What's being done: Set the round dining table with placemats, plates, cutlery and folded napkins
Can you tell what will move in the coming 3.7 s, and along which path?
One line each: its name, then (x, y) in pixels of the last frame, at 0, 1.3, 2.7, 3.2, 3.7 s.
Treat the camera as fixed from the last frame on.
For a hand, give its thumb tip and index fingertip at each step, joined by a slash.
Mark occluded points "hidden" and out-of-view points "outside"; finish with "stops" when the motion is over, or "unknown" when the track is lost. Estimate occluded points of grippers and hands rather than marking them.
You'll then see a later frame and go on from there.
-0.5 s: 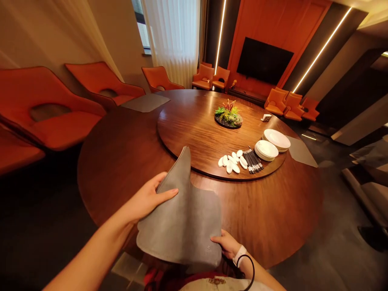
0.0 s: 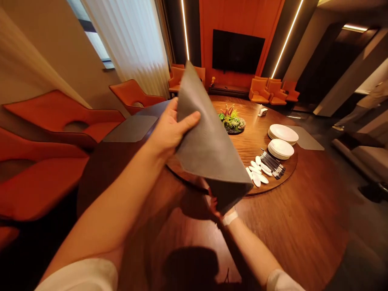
stack of gray placemats: (209, 145) (191, 163) (182, 159) stops
left hand: (199, 111)/(191, 101) (159, 178)/(157, 176) (93, 245)/(99, 244) (99, 240)/(105, 238) (106, 238)/(112, 236)
right hand: (215, 193)/(211, 192) (230, 176)/(231, 175) (132, 225)/(133, 227) (138, 227)/(139, 228) (138, 229)/(138, 230)

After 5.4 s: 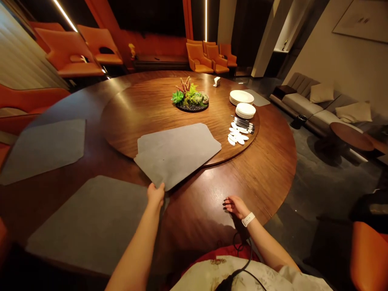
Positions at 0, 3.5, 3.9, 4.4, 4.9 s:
gray placemat: (178, 154) (217, 212) (219, 218) (216, 213) (218, 213)
left hand: (164, 182)/(161, 180) (182, 220)/(177, 223) (177, 166)/(176, 164) (184, 161)/(185, 160) (181, 153)/(182, 148)
right hand: (228, 197)/(227, 199) (264, 206)/(263, 206) (262, 199)/(263, 202) (264, 206)/(265, 211) (266, 205)/(266, 209)

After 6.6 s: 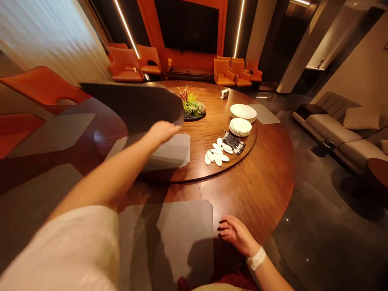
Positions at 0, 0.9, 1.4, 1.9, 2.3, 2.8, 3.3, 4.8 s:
gray placemat: (136, 107) (186, 154) (263, 216) (280, 204) (273, 180) (277, 153) (278, 148) (280, 146)
gray placemat: (133, 109) (161, 156) stops
left hand: (173, 131)/(178, 128) (183, 153)/(181, 149) (262, 225)/(259, 224) unknown
right hand: (226, 218)/(223, 219) (222, 214)/(221, 217) (258, 219)/(250, 212) (286, 201)/(283, 208) (284, 177)/(286, 184) (283, 159)/(285, 160) (280, 151)/(284, 151) (281, 184)/(281, 184)

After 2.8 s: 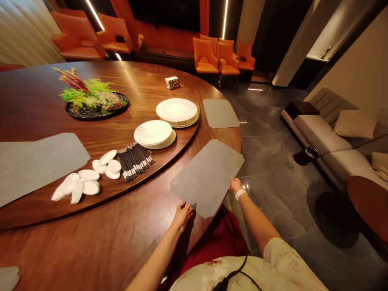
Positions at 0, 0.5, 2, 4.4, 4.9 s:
gray placemat: (207, 176) (215, 167) (213, 167) (213, 162) (212, 163)
left hand: (191, 204)/(186, 203) (205, 193)/(196, 195) outside unknown
right hand: (230, 179)/(230, 182) (231, 167)/(235, 168) (202, 224)/(202, 225) (225, 187)/(227, 184) (226, 188)/(227, 185)

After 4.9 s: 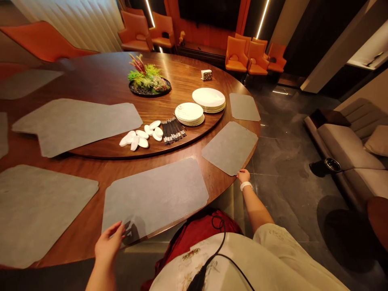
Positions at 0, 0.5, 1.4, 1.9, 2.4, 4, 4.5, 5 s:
gray placemat: (3, 134) (3, 134) (3, 134) (3, 134) (3, 134) hidden outside outside
gray placemat: (42, 212) (42, 212) (42, 212) (42, 212) (42, 212) (42, 212) (42, 212) (49, 207)
right hand: (237, 172)/(239, 170) (235, 165)/(238, 162) (84, 210)/(99, 204) (76, 211)/(91, 206) (31, 205)/(54, 194) unknown

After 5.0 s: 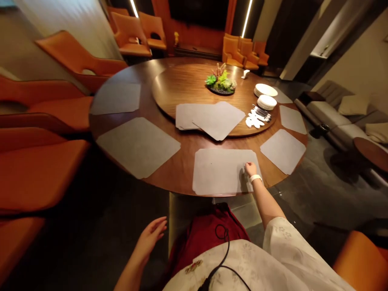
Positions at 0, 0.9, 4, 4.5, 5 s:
gray placemat: (228, 168) (221, 170) hidden hidden (235, 157)
left hand: (169, 221)/(168, 218) (225, 210)/(218, 210) unknown

